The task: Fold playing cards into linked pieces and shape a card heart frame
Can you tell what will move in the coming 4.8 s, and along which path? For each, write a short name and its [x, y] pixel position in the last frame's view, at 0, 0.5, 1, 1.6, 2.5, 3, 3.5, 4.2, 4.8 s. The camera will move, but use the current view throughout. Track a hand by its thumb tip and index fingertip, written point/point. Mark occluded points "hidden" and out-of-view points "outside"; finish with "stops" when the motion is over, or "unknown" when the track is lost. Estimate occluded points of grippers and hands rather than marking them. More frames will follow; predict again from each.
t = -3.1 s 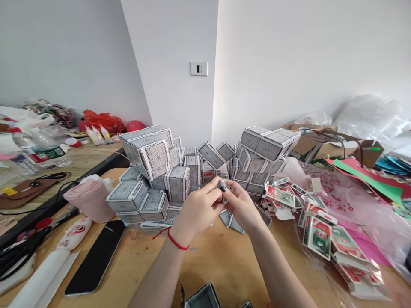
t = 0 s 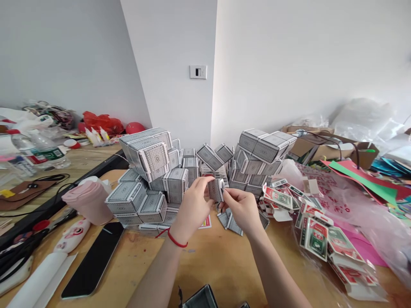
folded grey playing-card piece: [216, 190] [218, 193] [217, 189] [227, 193] [223, 198] [220, 205] [218, 219] [225, 218] [224, 218]
folded grey playing-card piece: hidden hidden hidden hidden hidden hidden [233, 211] [244, 218] [246, 213]
linked strip of folded grey cards: hidden hidden hidden hidden [261, 220] [257, 220] [253, 216] [255, 229] [255, 229]
left hand: [210, 199]/[216, 181] [208, 200]/[222, 185] [206, 198]/[219, 181] [232, 204]/[226, 179] [218, 185]/[216, 201] [216, 204]/[212, 210] [213, 216]/[213, 220] [217, 210]/[227, 202] [213, 209]/[222, 204]
right hand: [221, 192]/[217, 200] [225, 191]/[221, 194] [221, 198]/[217, 184] [235, 183]/[232, 193] [229, 186]/[229, 203] [251, 203]/[246, 205] [268, 223]/[259, 216] [248, 212]/[247, 217] [254, 211]/[247, 211]

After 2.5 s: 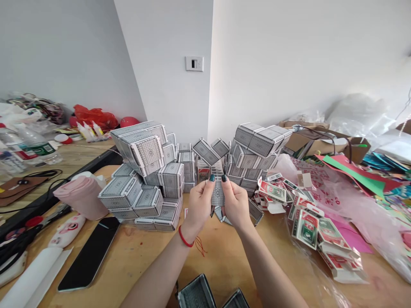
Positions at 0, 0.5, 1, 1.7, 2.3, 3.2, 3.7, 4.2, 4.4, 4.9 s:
folded grey playing-card piece: [218, 192] [215, 199] [213, 212] [220, 212] [220, 211] [220, 214] [222, 216] [217, 198] [219, 195] [225, 199]
folded grey playing-card piece: hidden hidden [229, 205] [239, 211] [241, 207] [234, 199] [242, 195] [234, 193] [232, 192] [235, 194]
linked strip of folded grey cards: [254, 212] [252, 213] [248, 209] [248, 220] [248, 220] [248, 220] [238, 215] [230, 211] stops
left hand: [213, 179]/[211, 195] [212, 198]/[208, 203] [208, 210]/[208, 214] [213, 204]/[223, 196] [209, 203]/[218, 198] [214, 207]/[224, 202] [218, 207]/[221, 210] [216, 188]/[218, 193] [218, 190]/[220, 190] [223, 197]/[223, 200]
right hand: [224, 180]/[224, 197] [246, 196]/[242, 198] [262, 216]/[254, 209] [243, 206]/[242, 210] [249, 204]/[242, 204] [241, 195]/[239, 193] [244, 188]/[243, 187] [237, 184]/[234, 185] [234, 188]/[230, 184] [240, 190]/[234, 183]

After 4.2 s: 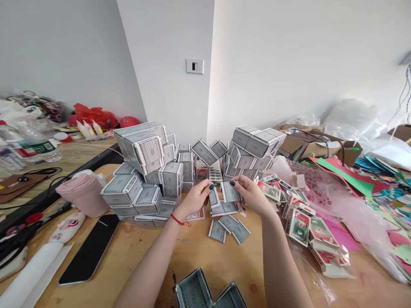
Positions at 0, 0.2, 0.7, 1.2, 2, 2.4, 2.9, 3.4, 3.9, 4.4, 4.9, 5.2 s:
folded grey playing-card piece: [231, 192] [228, 190] [232, 193] [231, 193] [230, 193] [228, 193] [228, 195] [225, 196] [224, 196] [224, 194] [223, 192] [222, 192]
left hand: [213, 187]/[215, 192] [215, 188]/[217, 189] [220, 196]/[220, 199] [218, 196]/[218, 197] [217, 194]/[216, 196] [218, 195]/[217, 196] [217, 196]/[216, 197] [216, 195]/[214, 196] [216, 196]/[214, 197] [216, 192]/[214, 196] [213, 190]/[210, 195] [212, 190]/[209, 194]
right hand: [234, 183]/[231, 185] [230, 187]/[227, 183] [237, 189]/[231, 183] [236, 188]/[229, 184] [234, 188]/[227, 184] [231, 188]/[228, 186] [229, 189]/[226, 187] [225, 188]/[223, 186] [224, 187]/[222, 189] [225, 186]/[223, 188] [225, 180]/[221, 186] [225, 179]/[221, 186]

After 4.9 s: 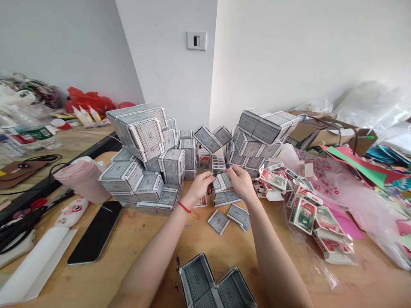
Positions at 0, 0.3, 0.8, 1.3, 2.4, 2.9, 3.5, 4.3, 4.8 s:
left hand: [216, 179]/[213, 183] [215, 178]/[212, 183] [214, 178]/[211, 182] [215, 179]/[212, 183] [215, 178]/[214, 184] [217, 179]/[214, 185] [220, 181]/[217, 185] [223, 194]/[220, 195] [223, 194]/[217, 196]
right hand: [229, 168]/[224, 174] [229, 168]/[224, 175] [228, 167]/[223, 174] [228, 168]/[224, 174] [228, 169]/[224, 174] [227, 171]/[223, 175] [223, 173]/[222, 175] [223, 175]/[222, 177] [222, 177]/[222, 178]

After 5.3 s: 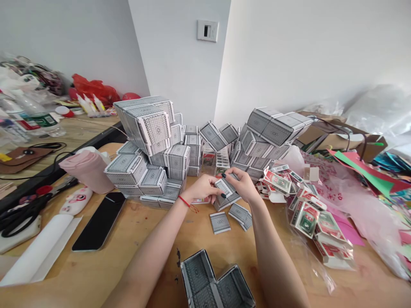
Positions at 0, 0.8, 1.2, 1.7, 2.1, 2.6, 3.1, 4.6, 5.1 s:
folded grey playing-card piece: [223, 188] [223, 184] [225, 174] [221, 175] [222, 177] [227, 179] stops
left hand: [226, 194]/[222, 195] [227, 190]/[225, 188] [231, 186]/[223, 163] [225, 189]/[216, 165] [227, 187]/[220, 166] [233, 190]/[228, 168] [235, 187]/[227, 166] [235, 189]/[231, 165] [237, 191]/[231, 162]
right hand: [226, 176]/[225, 178] [229, 173]/[228, 175] [235, 165]/[233, 167] [232, 165]/[231, 167] [235, 166]/[233, 167] [239, 166]/[237, 168] stops

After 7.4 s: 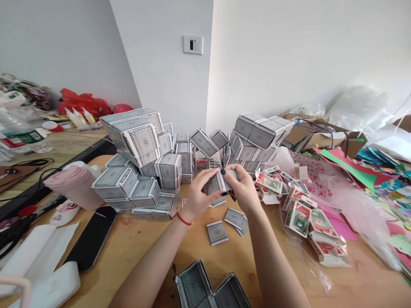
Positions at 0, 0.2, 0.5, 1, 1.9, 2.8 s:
folded grey playing-card piece: [215, 183] [214, 183] [218, 182] [217, 184] [217, 183] [205, 172]
left hand: [225, 193]/[220, 171] [226, 194]/[220, 170] [224, 192]/[220, 172] [225, 193]/[222, 174] [215, 192]/[217, 174] [200, 181]/[205, 169]
right hand: [225, 172]/[226, 172] [225, 173]/[228, 171] [224, 174]/[228, 171] [225, 176]/[229, 172] [223, 178]/[225, 171] [195, 221]/[186, 203]

